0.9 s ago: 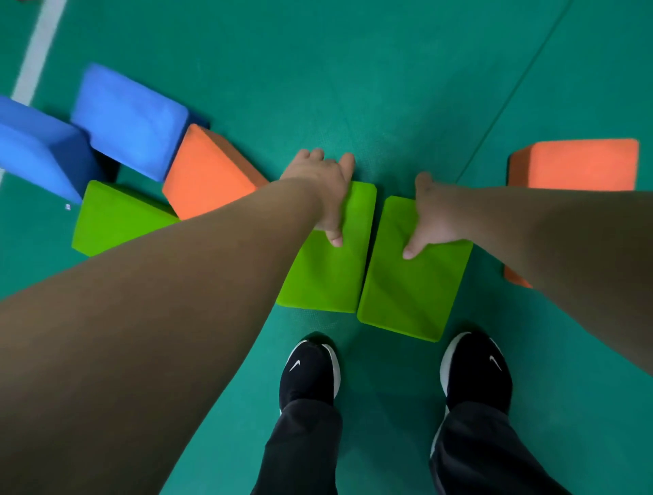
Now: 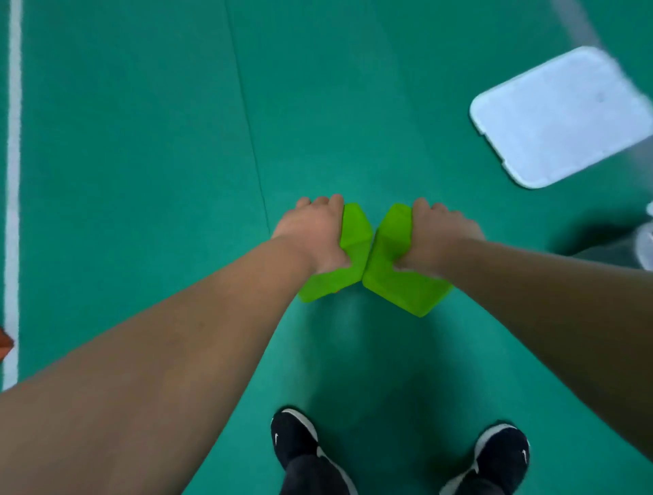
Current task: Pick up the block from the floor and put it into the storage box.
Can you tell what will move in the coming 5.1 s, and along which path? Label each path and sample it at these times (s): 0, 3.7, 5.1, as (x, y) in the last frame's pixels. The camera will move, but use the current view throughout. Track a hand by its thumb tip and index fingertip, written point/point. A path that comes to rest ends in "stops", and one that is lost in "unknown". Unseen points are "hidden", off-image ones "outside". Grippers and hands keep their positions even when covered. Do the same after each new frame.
orange foam block: (135, 375) (135, 375) (168, 391)
orange foam block: hidden (234, 293) (174, 302)
left hand: (348, 264)/(333, 221) (192, 343)/(188, 341) (191, 370)/(176, 363)
right hand: (392, 270)/(419, 221) (209, 311)/(203, 280) (175, 323)/(148, 304)

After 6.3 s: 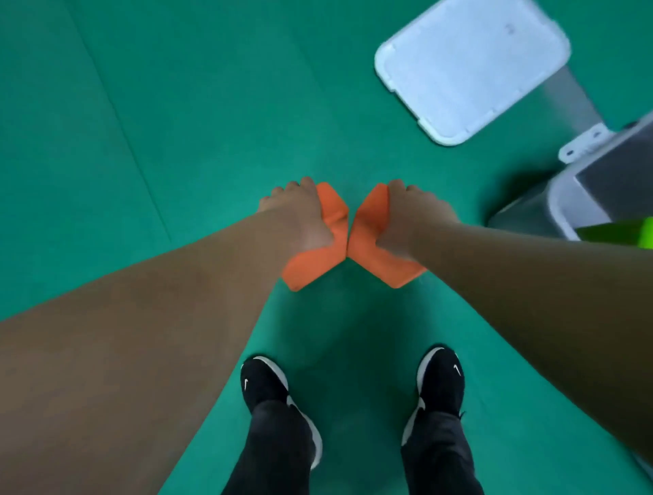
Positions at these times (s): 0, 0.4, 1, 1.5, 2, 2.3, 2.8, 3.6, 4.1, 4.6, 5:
orange foam block: (318, 240) (503, 187) outside (621, 174) stops
orange foam block: (383, 240) (531, 231) outside outside stops
blue foam block: (3, 470) (3, 470) (3, 470) (3, 470) (3, 470) (3, 470) (3, 470) (3, 470) (3, 470) (11, 472) outside
left hand: (323, 234)/(305, 200) (634, 168)/(595, 121) outside outside/(633, 171) (445, 169)/(421, 150) (208, 340)/(196, 330) outside outside outside outside outside
right hand: (384, 239)/(392, 201) outside outside outside (495, 173)/(502, 141) (234, 321)/(232, 264) outside outside outside outside outside

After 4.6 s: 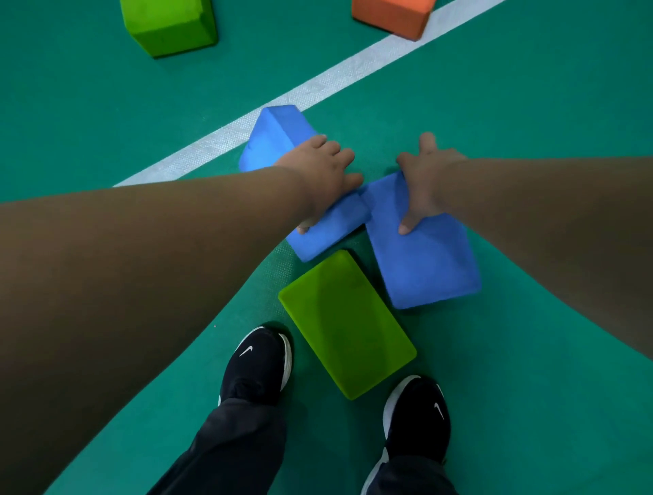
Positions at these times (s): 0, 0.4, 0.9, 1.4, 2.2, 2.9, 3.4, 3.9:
blue foam block: (301, 182) (295, 186) outside outside hidden outside outside hidden
blue foam block: (421, 240) (471, 263) outside outside hidden outside outside outside
left hand: (297, 226)/(349, 176) (329, 226)/(369, 166) outside outside unknown
right hand: (398, 238)/(408, 171) (456, 271)/(514, 203) outside outside unknown

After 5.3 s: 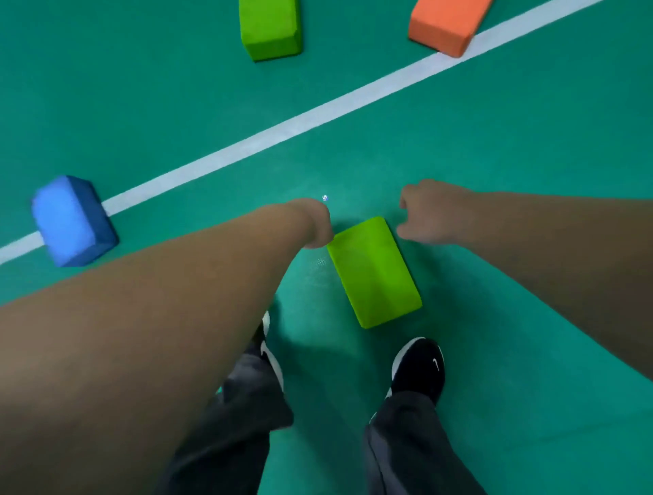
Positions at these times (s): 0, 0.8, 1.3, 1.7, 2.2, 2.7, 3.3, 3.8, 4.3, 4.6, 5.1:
green foam block: (374, 272) (348, 195) outside outside outside outside outside (573, 131) outside outside outside
green foam block: (270, 27) (270, 27) (270, 27) (270, 27) (276, 19) (267, 9) outside (558, 5) outside hidden hidden
left hand: (323, 228)/(310, 229) (329, 183)/(315, 158) outside outside outside outside outside (545, 18)/outside outside unknown
right hand: (402, 227)/(410, 207) (343, 183)/(354, 139) outside outside outside outside outside (595, 122)/outside outside unknown

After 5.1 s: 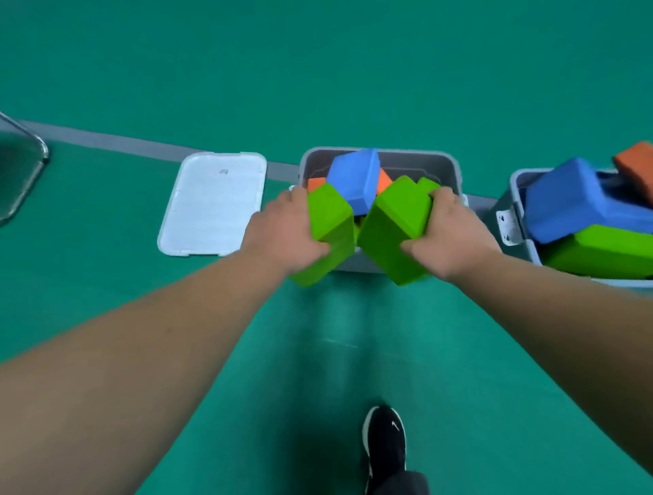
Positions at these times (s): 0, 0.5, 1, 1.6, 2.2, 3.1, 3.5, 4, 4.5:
green foam block: (398, 230) (456, 133) (426, 188) hidden hidden hidden hidden hidden hidden
green foam block: (325, 233) (380, 134) (364, 191) (380, 168) stops
left hand: (328, 246)/(303, 207) (396, 139)/(372, 97) (363, 218)/(367, 188) (195, 256)/(189, 247) outside unknown
right hand: (405, 244)/(432, 207) (463, 131)/(502, 98) (424, 215)/(428, 198) (201, 222)/(202, 202) outside unknown

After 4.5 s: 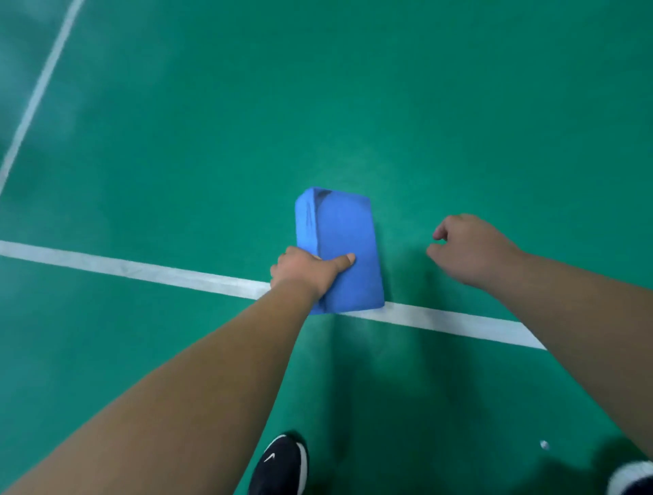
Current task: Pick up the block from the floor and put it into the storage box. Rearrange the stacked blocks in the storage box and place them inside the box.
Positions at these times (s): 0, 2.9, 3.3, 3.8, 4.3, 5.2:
blue foam block: (340, 251) outside hidden hidden hidden hidden
left hand: (360, 255)/(312, 262) outside unknown
right hand: (433, 245)/(436, 238) outside unknown

